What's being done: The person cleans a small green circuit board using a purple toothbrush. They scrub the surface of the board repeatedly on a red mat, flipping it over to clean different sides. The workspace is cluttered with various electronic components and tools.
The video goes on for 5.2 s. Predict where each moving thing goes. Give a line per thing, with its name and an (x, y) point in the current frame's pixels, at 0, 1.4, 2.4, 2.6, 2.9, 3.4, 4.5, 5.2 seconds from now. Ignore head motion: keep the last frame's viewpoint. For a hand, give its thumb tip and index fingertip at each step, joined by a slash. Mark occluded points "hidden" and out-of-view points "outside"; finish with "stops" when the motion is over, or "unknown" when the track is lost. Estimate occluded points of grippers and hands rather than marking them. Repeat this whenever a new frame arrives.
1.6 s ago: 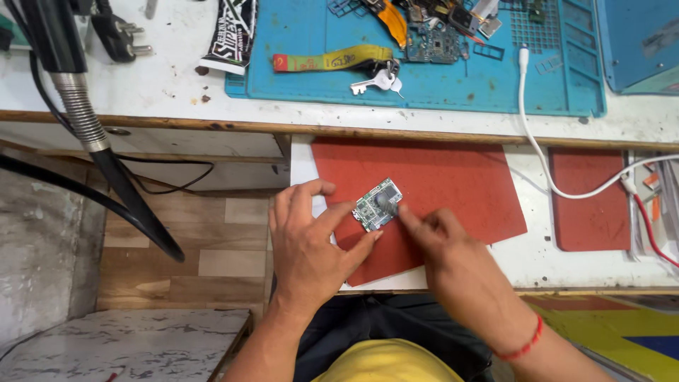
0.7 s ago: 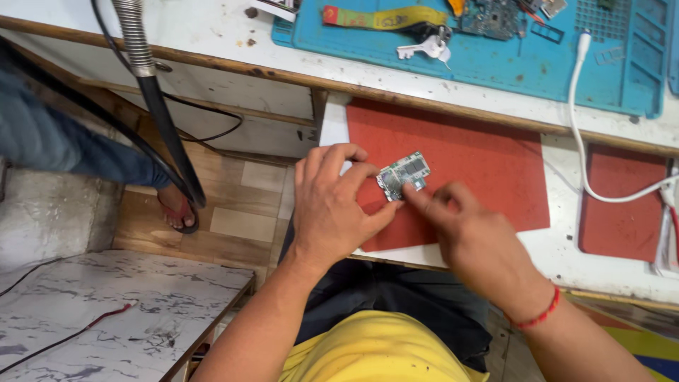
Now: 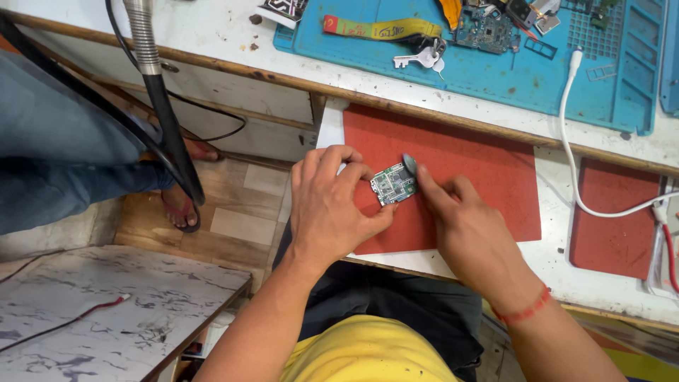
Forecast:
purple toothbrush: (417, 172) (393, 188) (396, 183) (399, 185) (409, 167) (409, 174) (409, 177) (400, 187)
right hand: (445, 211)/(422, 169) (439, 223)/(396, 184) (428, 221)/(399, 183) (431, 222)/(401, 181) (433, 205)/(413, 168) (437, 222)/(411, 172) (442, 224)/(415, 179) (429, 226)/(405, 184)

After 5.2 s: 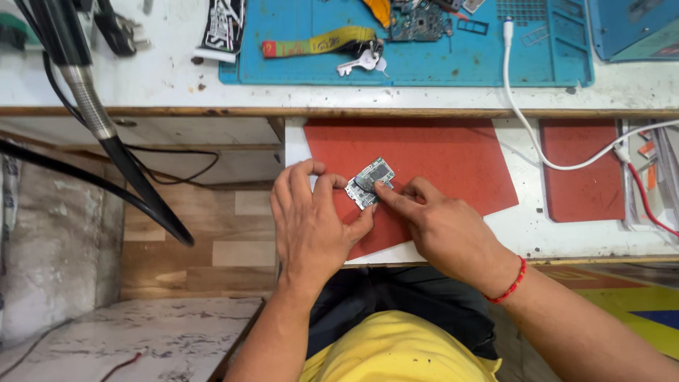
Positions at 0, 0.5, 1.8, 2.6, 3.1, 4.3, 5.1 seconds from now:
purple toothbrush: (376, 188) (385, 181) (373, 193) (366, 183) (377, 198) (377, 184) (384, 171)
left hand: (369, 208)/(340, 184) (373, 214)/(347, 189) (365, 207)/(342, 182) (367, 214)/(335, 175) (368, 213)/(337, 170) (365, 214)/(347, 187) (368, 214)/(346, 189)
right hand: (411, 217)/(379, 184) (428, 219)/(385, 174) (413, 224)/(377, 192) (401, 210)/(373, 179) (423, 225)/(378, 191) (414, 208)/(382, 181) (425, 204)/(388, 170)

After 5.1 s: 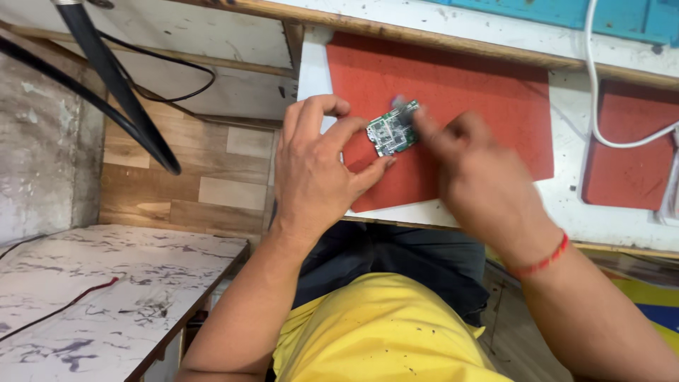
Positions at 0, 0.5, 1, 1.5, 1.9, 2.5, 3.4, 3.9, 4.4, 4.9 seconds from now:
purple toothbrush: (413, 112) (393, 134) (412, 112) (409, 157) (405, 159) (416, 124) (413, 126) (425, 123) (414, 124) (402, 130)
left hand: (386, 161)/(366, 127) (385, 160)/(366, 125) (387, 162)/(368, 130) (388, 161)/(368, 124) (387, 160)/(362, 113) (388, 160)/(370, 122) stops
right hand: (453, 159)/(418, 112) (430, 173)/(397, 135) (451, 155)/(418, 112) (454, 199)/(414, 153) (444, 189)/(405, 147) (450, 169)/(421, 122) (451, 167)/(418, 123) (453, 163)/(432, 120) (459, 171)/(420, 123) (445, 173)/(410, 130)

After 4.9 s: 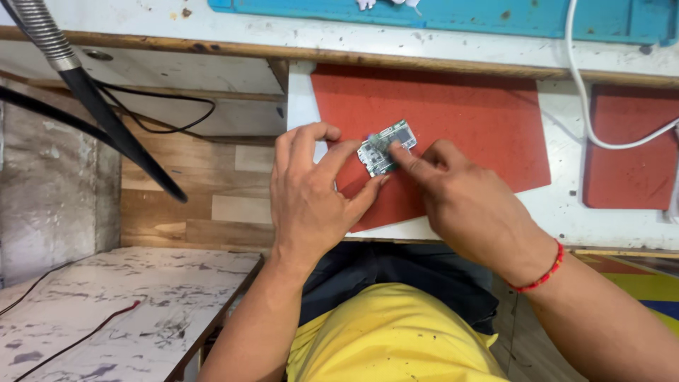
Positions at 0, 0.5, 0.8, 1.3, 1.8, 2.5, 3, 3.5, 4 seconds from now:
small green circuit board: (386, 147) (386, 143) (380, 140) (390, 128) (390, 128) (400, 129) (400, 134) stops
purple toothbrush: (389, 150) (384, 149) (400, 168) (357, 159) (373, 165) (361, 157) (336, 147) stops
left hand: (377, 181)/(357, 145) (376, 181)/(356, 147) (412, 207)/(404, 176) (353, 193)/(351, 160) (339, 204)/(357, 151) (328, 193)/(357, 149) (322, 194)/(350, 151) (325, 191)/(349, 153) (333, 194)/(355, 158)
right hand: (434, 189)/(397, 149) (423, 180)/(389, 146) (408, 191)/(409, 146) (421, 158)/(401, 96) (419, 140)/(417, 111) (429, 147)/(427, 117) (429, 144)/(425, 114) (428, 142)/(418, 115) (434, 141)/(421, 116)

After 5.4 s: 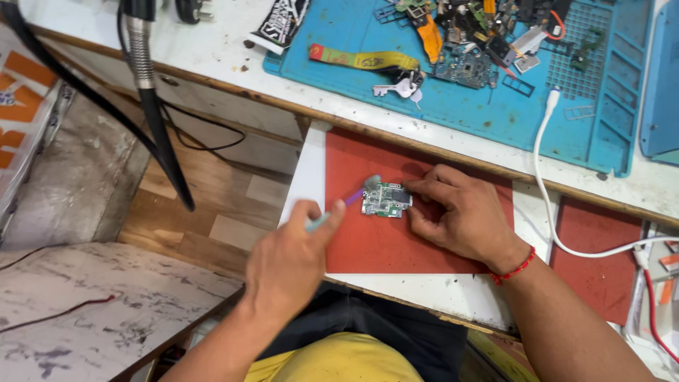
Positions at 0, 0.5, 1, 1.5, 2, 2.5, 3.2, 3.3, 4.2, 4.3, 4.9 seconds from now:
purple toothbrush: (337, 209) (336, 208) (343, 226) (344, 223) (337, 211) (328, 206) (335, 209) (352, 232) (346, 226) (327, 210) (344, 230)
left hand: (316, 245)/(350, 216) (317, 238)/(338, 209) (314, 250)/(337, 221) (317, 242)/(341, 218) (318, 241)/(339, 215) (306, 239)/(333, 213) (318, 237)/(333, 215) (317, 244)/(346, 219) (311, 245)/(338, 220) (303, 241)/(329, 212) (307, 247)/(336, 222)
right hand: (415, 210)/(407, 186) (412, 212)/(406, 189) (405, 222)/(406, 189) (410, 211)/(405, 186) stops

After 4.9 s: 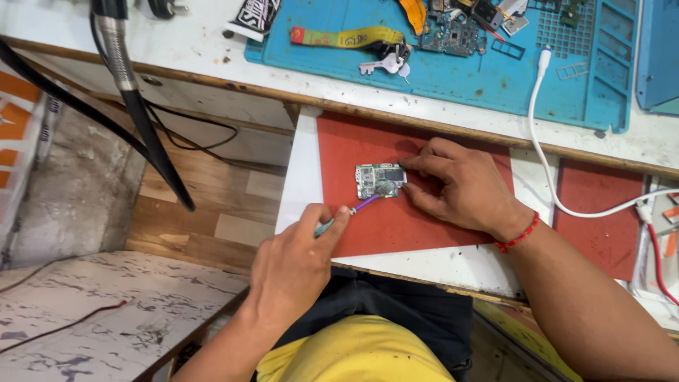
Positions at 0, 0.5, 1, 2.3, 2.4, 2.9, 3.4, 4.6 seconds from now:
small green circuit board: (380, 180) (379, 180) (381, 180) (369, 184) (370, 179) (370, 183) (366, 181) (378, 180)
purple toothbrush: (350, 212) (354, 213) (347, 206) (415, 185) (394, 202) (396, 190) (375, 193) (409, 185)
left hand: (315, 233)/(341, 205) (318, 233)/(347, 204) (337, 222)/(356, 216) (363, 213)/(344, 180) (362, 211)/(345, 178) (361, 213)/(344, 185) (364, 213)/(342, 165) (370, 208)/(348, 177)
right hand: (410, 190)/(404, 166) (408, 188)/(404, 166) (403, 215)/(393, 187) (438, 226)/(416, 178) (422, 247)/(393, 197) (417, 236)/(398, 187) (403, 228)/(375, 185) (430, 226)/(411, 180)

